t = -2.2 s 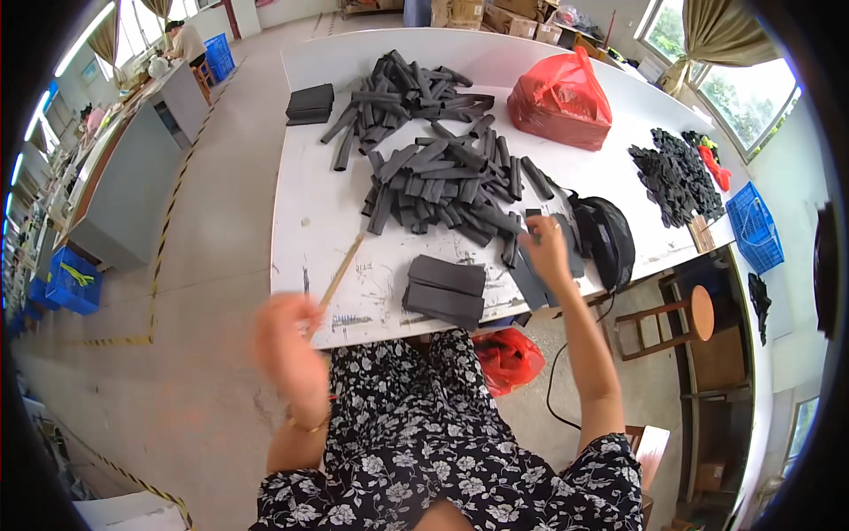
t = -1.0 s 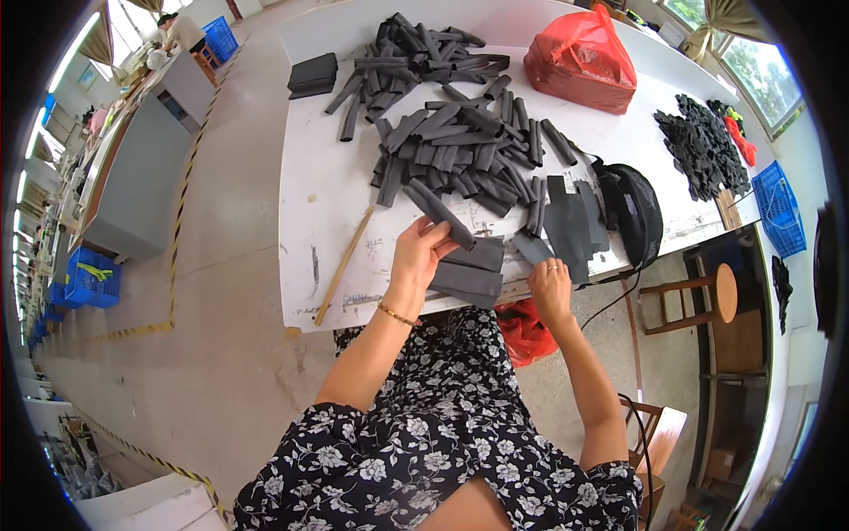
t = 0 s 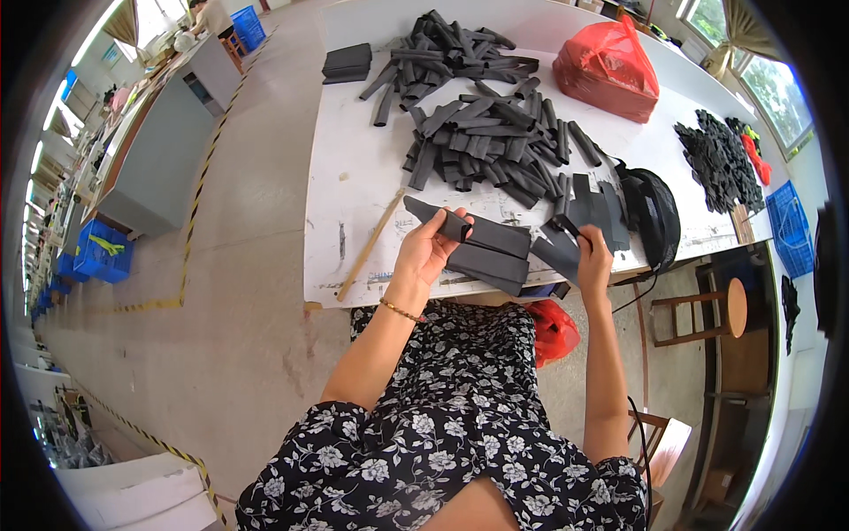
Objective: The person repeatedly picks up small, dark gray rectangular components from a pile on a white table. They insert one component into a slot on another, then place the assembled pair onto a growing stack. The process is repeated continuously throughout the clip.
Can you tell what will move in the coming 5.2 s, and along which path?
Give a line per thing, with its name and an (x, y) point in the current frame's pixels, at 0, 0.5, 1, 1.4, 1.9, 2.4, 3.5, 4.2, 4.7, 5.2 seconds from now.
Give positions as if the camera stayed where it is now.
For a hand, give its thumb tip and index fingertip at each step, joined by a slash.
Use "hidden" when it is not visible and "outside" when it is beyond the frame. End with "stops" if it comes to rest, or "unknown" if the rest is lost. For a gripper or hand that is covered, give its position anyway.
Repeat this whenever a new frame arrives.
dark gray fabric sleeve: (439, 219) (444, 221) (460, 226) (442, 216) (423, 224) (417, 232) (422, 233) (427, 253) (439, 259) (437, 233)
flat dark gray insert strip: (562, 242) (517, 270) (505, 251) (498, 245) (480, 264) hidden hidden hidden hidden hidden
left hand: (439, 211)/(451, 213) (445, 212)/(459, 215) (463, 219)/(471, 217) (472, 222)/(468, 210) (469, 222)/(486, 222) (445, 215)/(468, 211) (425, 209)/(444, 194) (400, 241)/(403, 232) (405, 234)/(411, 226) (439, 233)/(446, 234)
right hand: (580, 239)/(584, 232) (510, 289)/(521, 263) (522, 266)/(517, 245) (505, 265)/(511, 232) (481, 277)/(489, 256) (485, 277)/(489, 264) (475, 256)/(483, 250) (496, 260)/(497, 251) (494, 267)/(497, 261) (498, 263)/(493, 247)

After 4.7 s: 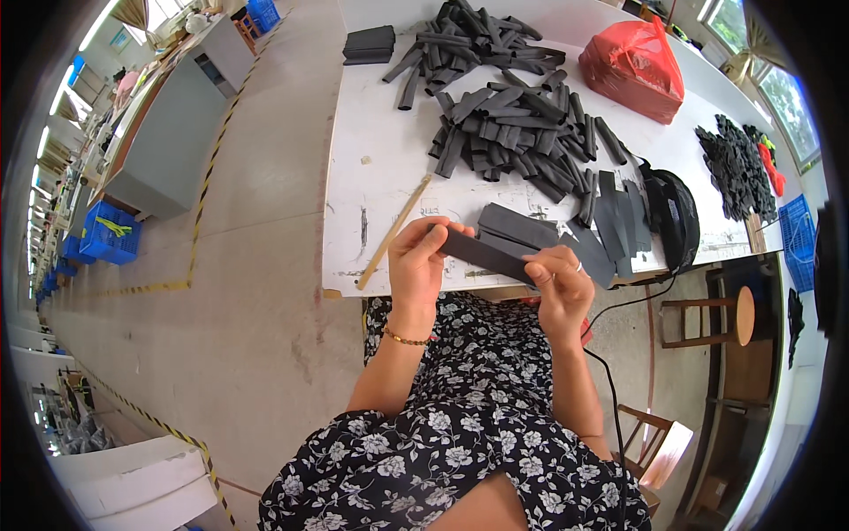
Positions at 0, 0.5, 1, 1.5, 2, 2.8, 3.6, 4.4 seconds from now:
dark gray fabric sleeve: (487, 256) (478, 227) (524, 237) (538, 226) (538, 226) (538, 226) hidden hidden
dark gray fabric sleeve: hidden hidden hidden hidden (515, 173) (471, 195) (477, 203) (461, 203)
flat dark gray insert strip: (592, 258) (592, 258) (592, 258) (589, 241) (615, 235) (530, 240) (534, 230) (512, 263)
left hand: (438, 225)/(445, 216) (472, 225)/(478, 226) (486, 225)/(482, 228) (494, 173)/(490, 172) (514, 172)/(513, 176) (495, 204)/(500, 201) (510, 216)/(506, 205) (502, 216)/(522, 223)
right hand: (530, 264)/(534, 258) (531, 260)/(525, 243) (556, 253)/(551, 253) (582, 266)/(590, 253) (620, 239)/(623, 230) (534, 260)/(540, 233) (554, 252)/(550, 230) (506, 272)/(516, 250)

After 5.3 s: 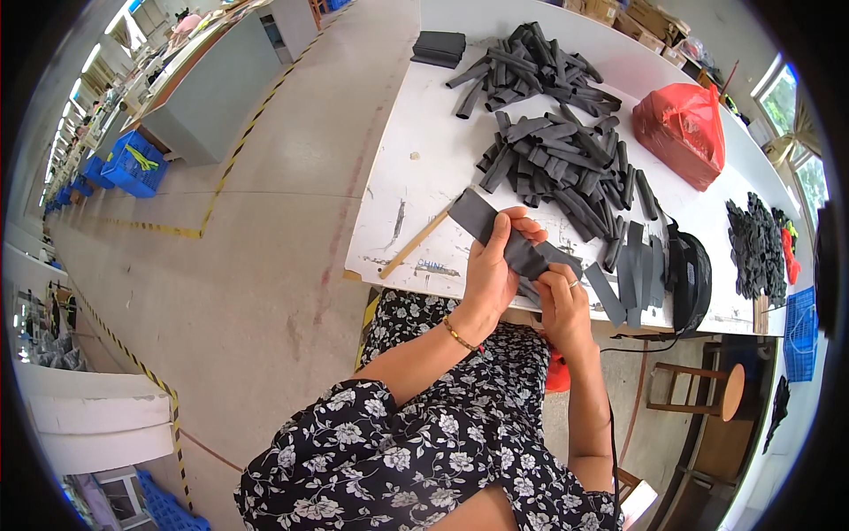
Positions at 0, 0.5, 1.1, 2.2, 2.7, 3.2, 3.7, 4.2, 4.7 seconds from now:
dark gray fabric sleeve: (497, 234) (497, 237) (496, 248) (541, 255) (555, 265) (555, 265) (555, 265) hidden hidden
dark gray fabric sleeve: hidden hidden hidden hidden hidden (603, 216) (529, 228) (508, 224) (515, 233)
flat dark gray insert strip: (605, 293) (605, 293) (605, 293) (605, 293) (596, 283) (642, 306) (606, 274) (581, 276) (577, 268)
left hand: (500, 215)/(522, 213) (490, 212)/(515, 209) (462, 223)/(467, 213) (508, 204)/(509, 201) (604, 241)/(597, 242) (599, 228)/(596, 223) (540, 230)/(549, 227) (510, 220)/(522, 223) (519, 227)/(534, 226)
right hand: (540, 283)/(545, 278) (541, 278)/(547, 276) (537, 277)/(548, 272) (569, 277)/(581, 275) (584, 306)/(592, 296) (625, 315)/(636, 309) (594, 273)/(586, 280) (577, 290)/(588, 266) (581, 279)/(587, 263)

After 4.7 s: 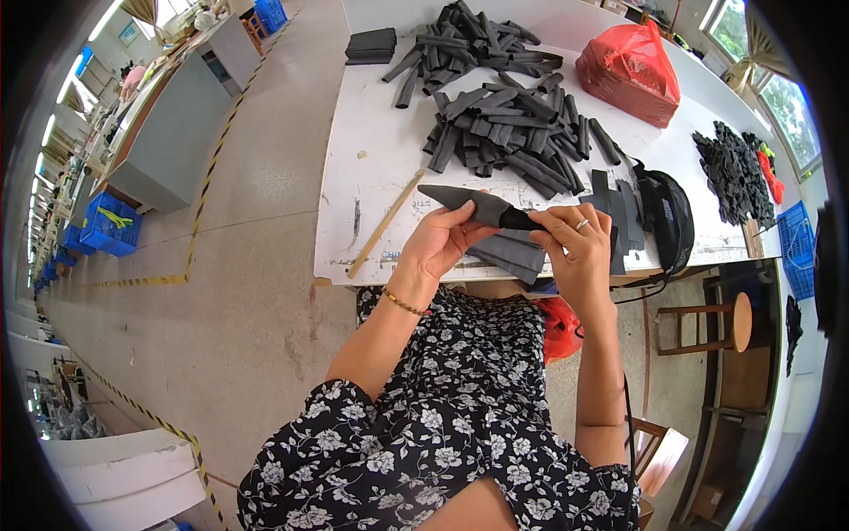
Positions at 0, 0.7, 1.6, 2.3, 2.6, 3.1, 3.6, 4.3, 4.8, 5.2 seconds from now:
dark gray fabric sleeve: (466, 204) (471, 206) (455, 210) (424, 198) (419, 205) (428, 212) (445, 218) (446, 221) stops
flat dark gray insert strip: (523, 220) (526, 231) (525, 242) (490, 237) (485, 243) (480, 244) hidden hidden hidden hidden
left hand: (468, 198)/(485, 194) (475, 205)/(491, 197) (501, 224)/(484, 194) (465, 198)/(485, 205) (453, 199)/(468, 203) (454, 210)/(475, 209) (450, 200)/(471, 193) (453, 203)/(473, 200) (414, 179)/(431, 182) (415, 181)/(431, 186)
right hand: (539, 234)/(539, 215) (548, 241)/(545, 224) (513, 253)/(532, 219) (504, 262)/(509, 248) (508, 264)/(509, 258) (490, 266)/(493, 256) (500, 253)/(504, 250) (497, 258)/(500, 253) (491, 263)/(493, 257) (487, 258)/(489, 252)

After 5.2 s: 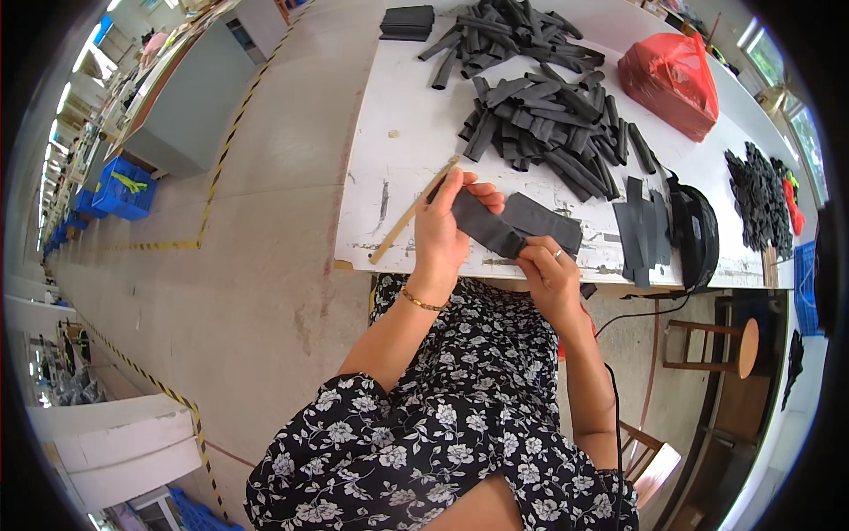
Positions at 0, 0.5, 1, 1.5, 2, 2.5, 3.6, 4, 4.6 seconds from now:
dark gray fabric sleeve: (480, 222) (456, 196) (479, 208) (510, 220) (515, 231) (541, 224) (541, 224) hidden hidden
dark gray fabric sleeve: hidden hidden hidden hidden hidden hidden (527, 201) (505, 203) (511, 203)
flat dark gray insert strip: hidden hidden hidden hidden hidden hidden (609, 225) (583, 250) (567, 246)
left hand: (455, 170)/(471, 177) (396, 159)/(416, 149) (423, 165)/(442, 156) (475, 196)/(491, 206) (491, 215)/(493, 220) (505, 210)/(500, 204) (527, 195)/(530, 195) (505, 192)/(519, 196) (516, 195)/(526, 193)
right hand: (521, 259)/(524, 254) (575, 239)/(573, 239) (519, 227)/(512, 228) (557, 253)/(551, 230) (544, 250)/(543, 248) (607, 208)/(612, 206) (616, 248)/(616, 235) (570, 260)/(588, 230) (574, 260)/(579, 249)

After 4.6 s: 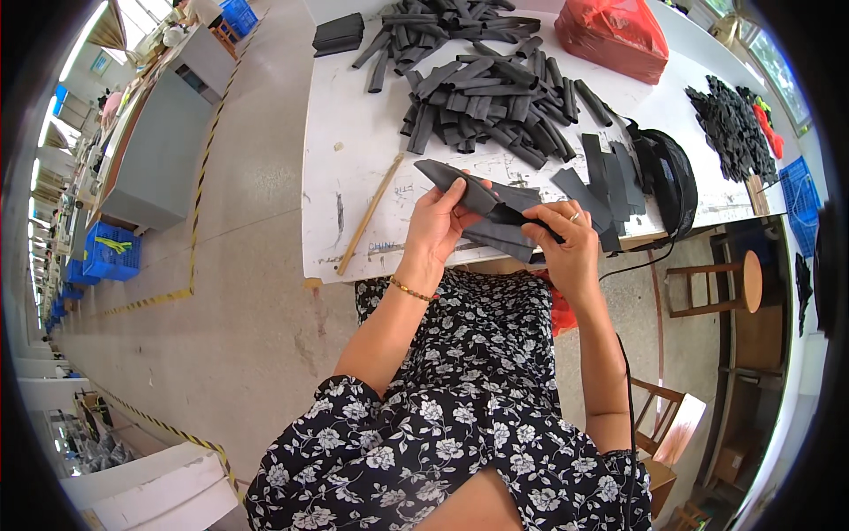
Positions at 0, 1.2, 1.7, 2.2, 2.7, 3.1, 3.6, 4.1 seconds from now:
dark gray fabric sleeve: (456, 187) (407, 185) (440, 205) (438, 204) (397, 189) (445, 217) (501, 203) (504, 199)
flat dark gray insert strip: (519, 218) (486, 230) hidden hidden hidden hidden hidden hidden
left hand: (459, 178)/(470, 174) (455, 189)/(480, 193) (444, 184)/(470, 176) (445, 186)/(471, 178) (390, 171)/(423, 145) (407, 199)/(411, 190) (460, 139)/(469, 142) (491, 131)/(488, 148)
right hand: (530, 230)/(532, 217) (494, 257)/(501, 236) (503, 238)/(507, 231) (503, 231)/(501, 224) (526, 208)/(518, 211) (496, 231)/(503, 223) (543, 215)/(547, 211) (577, 218)/(578, 211)

